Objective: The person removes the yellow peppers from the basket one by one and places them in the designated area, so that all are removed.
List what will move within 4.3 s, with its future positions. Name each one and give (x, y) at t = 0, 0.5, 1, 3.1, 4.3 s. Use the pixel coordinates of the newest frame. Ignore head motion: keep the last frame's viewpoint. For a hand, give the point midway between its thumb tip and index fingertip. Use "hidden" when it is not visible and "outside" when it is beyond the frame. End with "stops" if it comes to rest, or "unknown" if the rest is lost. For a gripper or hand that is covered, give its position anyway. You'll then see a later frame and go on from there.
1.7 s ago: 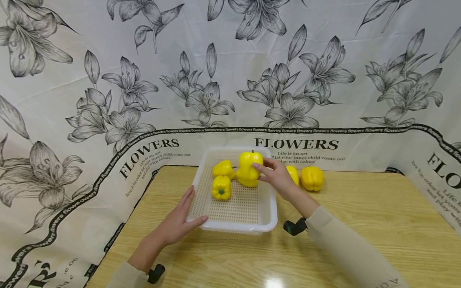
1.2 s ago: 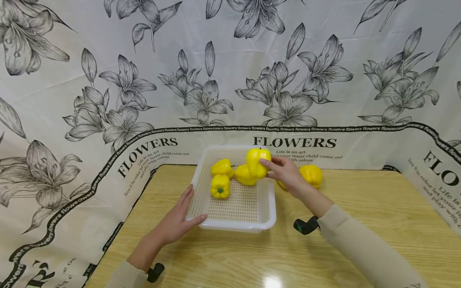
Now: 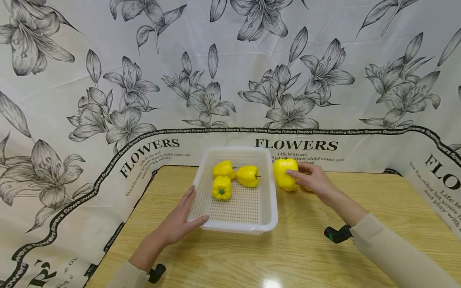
yellow bell pepper: (285, 172) (303, 173) (321, 171) (338, 180) (337, 180)
right hand: (295, 166) (314, 163) (332, 161) (352, 170) (358, 172)

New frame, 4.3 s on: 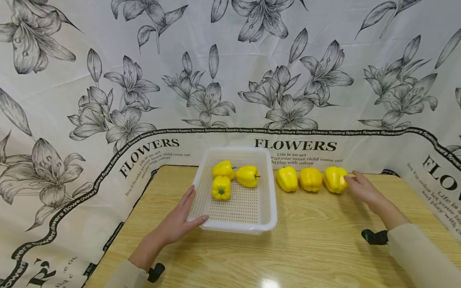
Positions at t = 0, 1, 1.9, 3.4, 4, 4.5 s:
right hand: (357, 172) (341, 170) (307, 170) (232, 172) (230, 180) (229, 183)

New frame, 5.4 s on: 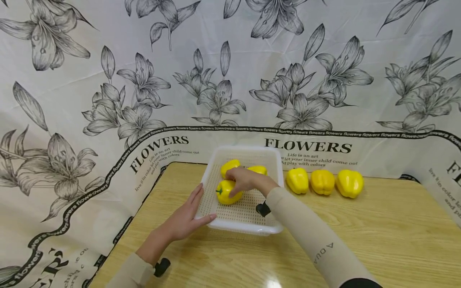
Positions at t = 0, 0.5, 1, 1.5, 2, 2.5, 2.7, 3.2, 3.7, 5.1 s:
yellow bell pepper: (228, 192) (227, 187) (226, 177) (228, 169) (238, 169) (249, 172) (253, 172) (268, 176) (282, 180) (304, 201)
right hand: (234, 188) (233, 180) (236, 169) (240, 163) (250, 162) (262, 164) (266, 165) (282, 167) (295, 171) (318, 194)

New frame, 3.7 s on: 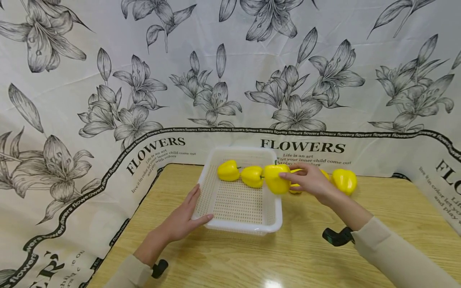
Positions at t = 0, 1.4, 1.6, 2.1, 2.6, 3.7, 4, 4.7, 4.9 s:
yellow bell pepper: (277, 179) (299, 200) (299, 203) (298, 208) (298, 208) (297, 209) (297, 209) (292, 206) (292, 206)
right hand: (290, 171) (313, 193) (313, 197) (312, 202) (311, 205) (310, 205) (311, 205) (318, 193) (316, 190)

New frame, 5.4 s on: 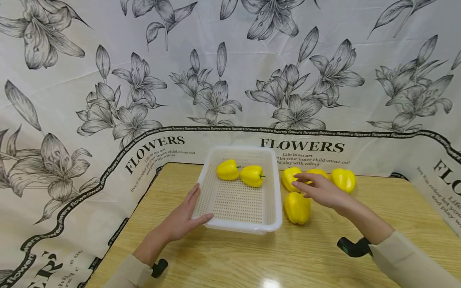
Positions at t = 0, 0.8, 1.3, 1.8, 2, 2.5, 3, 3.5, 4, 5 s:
yellow bell pepper: (228, 170) (228, 170) (228, 170) (227, 170) (227, 170) (226, 170) (227, 169) (226, 167) (225, 166) (221, 177)
right hand: (298, 180) (259, 167) (241, 163) (238, 164) (237, 165) (237, 165) (237, 164) (235, 162) (235, 161) (231, 166)

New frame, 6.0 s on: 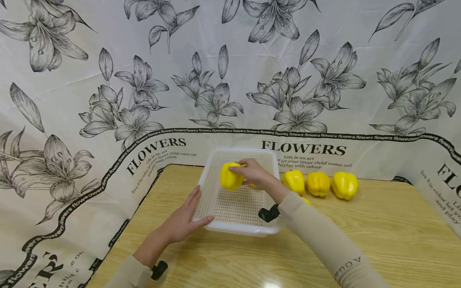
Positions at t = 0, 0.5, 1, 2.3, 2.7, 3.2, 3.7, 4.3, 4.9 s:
yellow bell pepper: (231, 176) (236, 180) (245, 185) (302, 187) (318, 192) (328, 203) (328, 210) stops
right hand: (238, 168) (242, 171) (251, 175) (308, 176) (323, 182) (334, 191) (335, 198) (336, 195) (336, 194)

